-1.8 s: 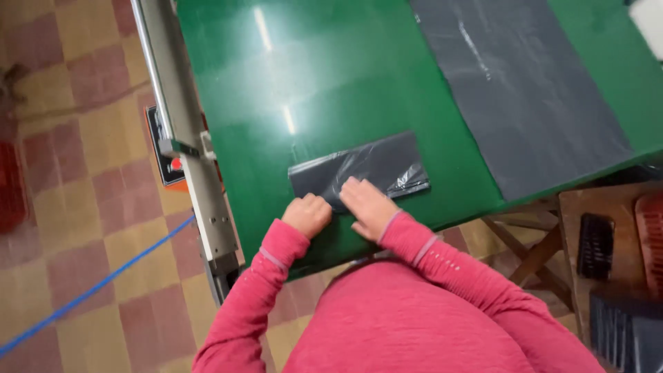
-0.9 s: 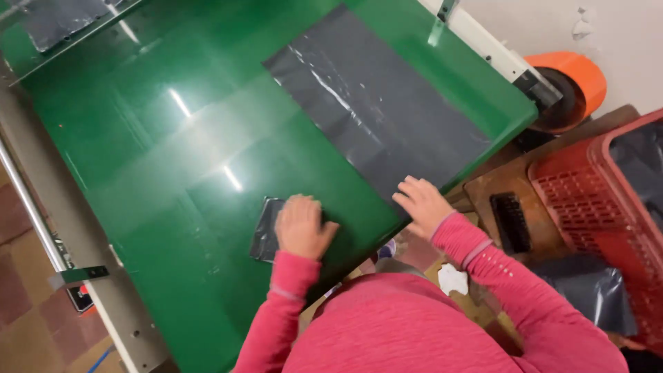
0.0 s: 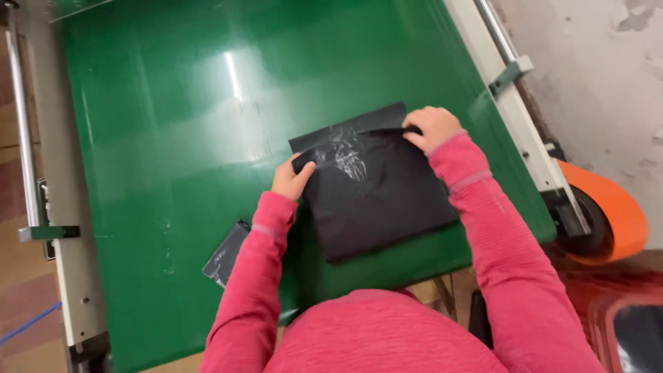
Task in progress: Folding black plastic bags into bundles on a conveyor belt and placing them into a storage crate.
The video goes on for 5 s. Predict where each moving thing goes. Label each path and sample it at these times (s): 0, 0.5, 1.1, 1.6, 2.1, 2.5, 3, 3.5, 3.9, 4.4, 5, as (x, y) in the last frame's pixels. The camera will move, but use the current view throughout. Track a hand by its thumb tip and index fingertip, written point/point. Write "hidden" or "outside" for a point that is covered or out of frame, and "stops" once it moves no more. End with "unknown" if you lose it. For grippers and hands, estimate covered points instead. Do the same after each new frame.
black plastic bag: (226, 257) (226, 257) (226, 257) (226, 257) (226, 257) (226, 257) (261, 271) (269, 277) outside (497, 364) hidden
black plastic bag: (373, 186) (370, 181) (371, 209) (396, 226) (411, 230) (350, 273) (265, 261) (274, 274) outside (498, 360) outside
left hand: (312, 164)/(310, 161) (332, 170)/(311, 151) (326, 220)/(306, 198) (378, 255)/(366, 247) (393, 217)/(376, 201) (319, 295)/(308, 282) (242, 256)/(225, 245) (261, 272)/(254, 263) outside outside (305, 372)/(304, 359)
right hand: (405, 136)/(408, 127) (387, 123)/(384, 111) (418, 225)/(411, 218) (373, 274)/(365, 263) (422, 250)/(424, 241) (358, 281)/(361, 253) (271, 280)/(279, 259) (282, 284)/(307, 256) outside outside outside/(478, 366)

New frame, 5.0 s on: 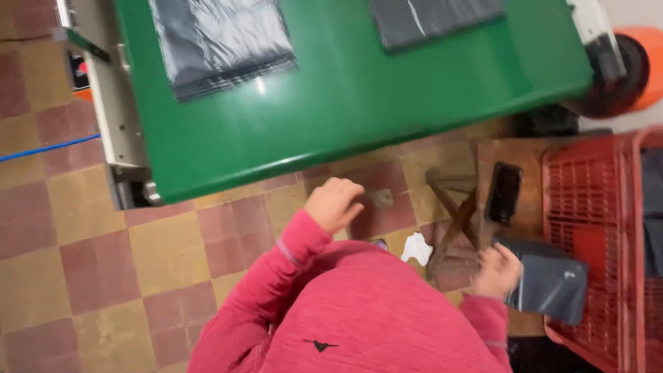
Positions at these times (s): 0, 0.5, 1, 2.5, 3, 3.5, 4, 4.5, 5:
black plastic bag: (223, 39) (189, 65) (196, 55) (252, 56) (235, 64) (247, 83) (277, 106) (262, 120) (262, 120)
black plastic bag: (435, 19) (435, 19) (435, 19) (435, 19) (435, 19) (435, 19) (435, 19) (435, 19) (417, 65)
left hand: (360, 208)/(361, 194) (218, 152)/(219, 136) (227, 146)/(225, 143) (200, 22)/(180, 5) (158, 50)/(205, 58) (220, 126)/(217, 126) (251, 92)/(242, 94) (365, 155)/(379, 116) (403, 110)/(404, 106)
right hand: (491, 252)/(500, 246) (292, 143)/(316, 129) (283, 128)/(302, 119) (287, 26)/(289, 12) (282, 86)/(274, 76) (230, 139)/(217, 114) (297, 122)/(295, 120) (405, 162)/(408, 119) (522, 105)/(521, 95)

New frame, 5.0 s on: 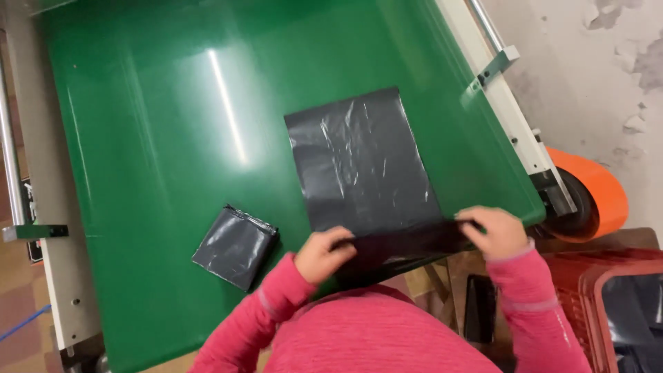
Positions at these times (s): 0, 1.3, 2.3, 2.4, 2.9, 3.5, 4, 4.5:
black plastic bag: (235, 247) (235, 247) (235, 247) (235, 247) (231, 232) (287, 228) (335, 268) (501, 371)
black plastic bag: (365, 181) (363, 189) (389, 208) (392, 211) (295, 228) (281, 231) (338, 277) outside
left hand: (351, 250)/(353, 242) (302, 193)/(293, 181) (360, 197)/(350, 195) (362, 201)/(351, 195) (241, 243)/(230, 241) (246, 228)/(230, 216) (327, 281)/(336, 271) outside/(492, 366)
right hand: (464, 225)/(461, 216) (401, 209)/(394, 203) (400, 227)/(394, 217) (402, 230)/(399, 223) (302, 244)/(307, 222) (282, 241)/(296, 220) (356, 284)/(366, 263) outside

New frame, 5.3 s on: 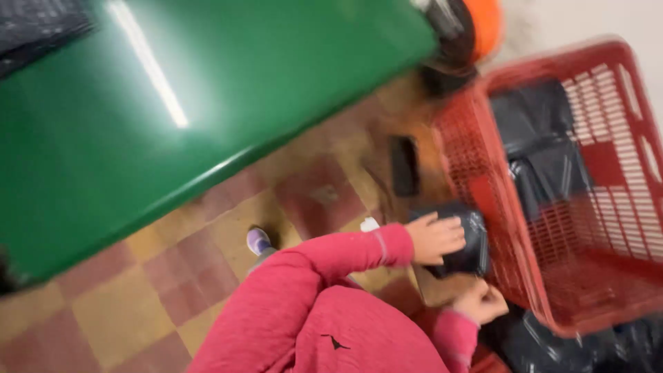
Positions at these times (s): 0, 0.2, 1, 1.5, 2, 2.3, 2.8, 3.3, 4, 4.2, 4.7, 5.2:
black plastic bag: (36, 29) (36, 29) (51, 112) (24, 90) (38, 84) (46, 108) (139, 99) (143, 97) (119, 119) (137, 118) (192, 132) (151, 119)
left hand: (436, 255)/(459, 236) (348, 236)/(355, 215) (104, 196)/(103, 194) (102, 201)/(101, 197) (115, 199)/(86, 184) (82, 225)/(73, 214) (51, 66)/(45, 65) (119, 94)/(100, 87) (69, 159)/(22, 135) (118, 172)/(114, 163) (134, 108)/(156, 128) (227, 136)/(219, 108)
right hand: (485, 280)/(492, 289) (410, 231)/(412, 227) (192, 143)/(211, 146) (168, 158)/(190, 131) (175, 143)/(192, 123) (205, 144)/(206, 119) (156, 16)/(173, 42) (148, 35)/(141, 23) (187, 123)/(175, 117) (146, 160)/(116, 141) (211, 152)/(209, 146) (271, 157)/(264, 119)

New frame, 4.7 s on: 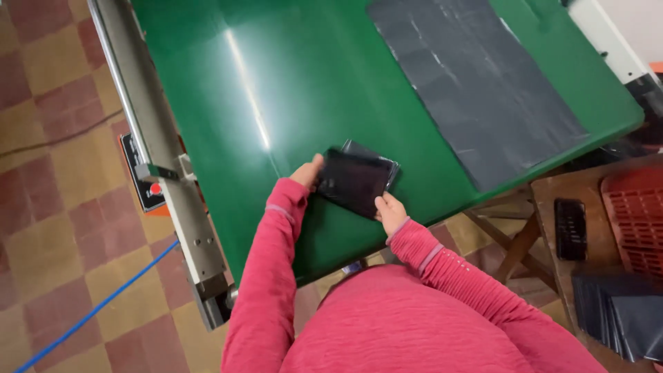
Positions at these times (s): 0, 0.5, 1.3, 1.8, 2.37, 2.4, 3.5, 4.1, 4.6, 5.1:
black plastic bag: (355, 180) (352, 175) (365, 175) (365, 175) (365, 175) (365, 175) (365, 175) (360, 188) (397, 189) (482, 231)
black plastic bag: (474, 83) (474, 83) (509, 76) (469, 95) (492, 94) (492, 95) (525, 110) (416, 179) (402, 188) (535, 235)
left hand: (325, 160)/(332, 177) (433, 192)/(432, 167) (478, 101)/(471, 98) (409, 75)/(392, 74) (402, 107)/(424, 104) (405, 106)/(427, 102) (505, 99)/(486, 94) (389, 181)/(380, 173) (387, 176)/(366, 162) (523, 237)/(539, 222)
right hand: (375, 199)/(371, 193) (468, 212)/(471, 178) (568, 64)/(568, 56) (468, 47)/(464, 30) (532, 93)/(531, 87) (534, 100)/(531, 95) (529, 127)/(518, 124) (425, 194)/(423, 177) (407, 198)/(417, 182) (522, 243)/(533, 206)

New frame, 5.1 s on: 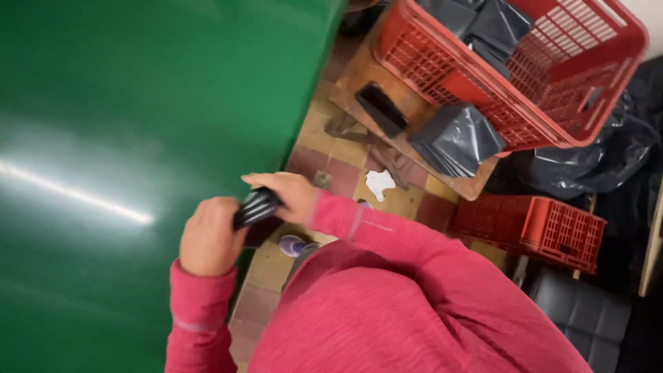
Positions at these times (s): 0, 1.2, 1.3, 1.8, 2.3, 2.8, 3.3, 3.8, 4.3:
black plastic bag: (259, 206) (451, 154) (451, 154) (451, 154) (451, 154) (451, 154) hidden hidden hidden
left hand: (245, 220)/(238, 205) (432, 160)/(424, 131) (393, 181)/(381, 154) (142, 319)/(127, 309) (143, 325)/(139, 319) (150, 319)/(149, 321) (154, 320)/(150, 317) (180, 326)/(144, 324) outside
right hand: (272, 208)/(247, 177) (484, 144)/(488, 147) (453, 146)/(458, 144) (223, 244)/(217, 227) (181, 232)/(192, 221) (155, 246)/(179, 231) (168, 251)/(179, 228) (159, 268)/(159, 251) (215, 212)/(203, 204)

